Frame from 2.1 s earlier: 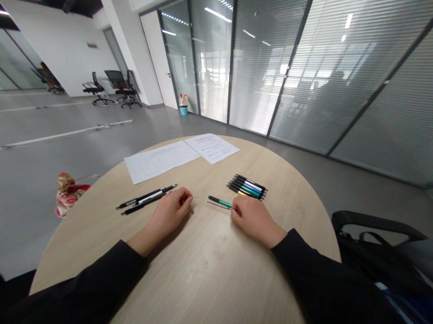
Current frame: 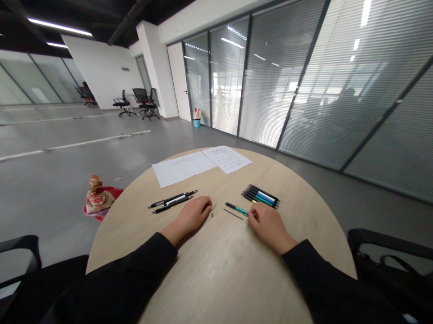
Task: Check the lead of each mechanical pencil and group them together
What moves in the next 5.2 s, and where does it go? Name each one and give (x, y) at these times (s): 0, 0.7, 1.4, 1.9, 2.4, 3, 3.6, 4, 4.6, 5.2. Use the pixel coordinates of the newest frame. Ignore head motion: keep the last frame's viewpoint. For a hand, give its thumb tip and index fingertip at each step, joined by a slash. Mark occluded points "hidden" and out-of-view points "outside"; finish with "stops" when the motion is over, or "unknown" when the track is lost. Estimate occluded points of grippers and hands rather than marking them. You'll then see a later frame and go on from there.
green and black mechanical pencil: (239, 210) (241, 211) (242, 210) (243, 210) (243, 204) (246, 202) (246, 202) (246, 202) stops
thin dark lead refill: (233, 214) (233, 214) (234, 217) (236, 224) (229, 209) (213, 195) (215, 196) stops
left hand: (211, 207)/(210, 210) (215, 208)/(218, 208) (226, 216)/(227, 216) (231, 220)/(227, 224) (219, 211)/(221, 216) (205, 198)/(207, 199) stops
right hand: (251, 212)/(252, 219) (251, 213)/(249, 215) (252, 213)/(252, 216) (252, 213)/(252, 216) (252, 210)/(250, 211) (255, 207)/(249, 205) (255, 206)/(249, 206) (255, 207)/(250, 207) stops

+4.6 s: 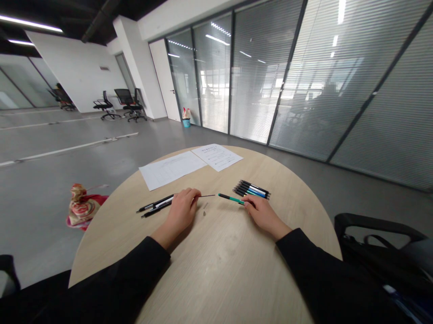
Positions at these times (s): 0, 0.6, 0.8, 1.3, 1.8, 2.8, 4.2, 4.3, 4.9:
thin dark lead refill: (206, 195) (206, 196) (206, 197) (209, 199) (207, 197) (219, 184) hidden hidden hidden
left hand: (197, 198)/(201, 199) (197, 198)/(200, 199) (197, 198)/(200, 199) (200, 201)/(205, 199) (195, 199)/(198, 196) (199, 200)/(203, 196) (204, 206)/(208, 207) (205, 206)/(208, 209) (203, 204)/(202, 209)

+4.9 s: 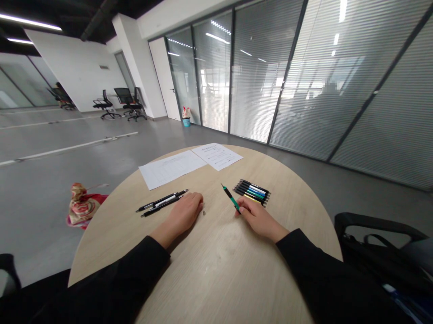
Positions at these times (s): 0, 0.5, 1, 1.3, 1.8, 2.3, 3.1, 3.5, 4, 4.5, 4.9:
left hand: (203, 204)/(201, 208) (202, 201)/(204, 200) (202, 199)/(204, 199) (204, 200)/(205, 201) (205, 201)/(206, 202) (208, 203)/(209, 206) (207, 204)/(208, 205) (208, 203)/(208, 208) stops

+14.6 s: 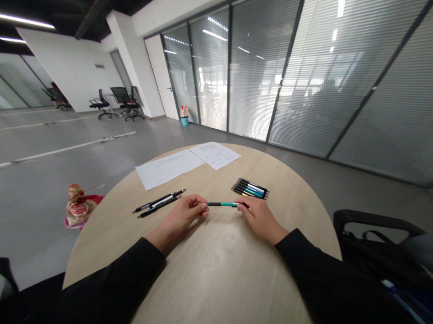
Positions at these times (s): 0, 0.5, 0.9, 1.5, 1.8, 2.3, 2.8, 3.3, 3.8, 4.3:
right hand: (239, 205)/(233, 206) (238, 207)/(233, 209) (236, 208)/(238, 217) (235, 205)/(236, 209) (234, 206)/(237, 209) (235, 210)/(233, 205) (237, 207)/(234, 209) stops

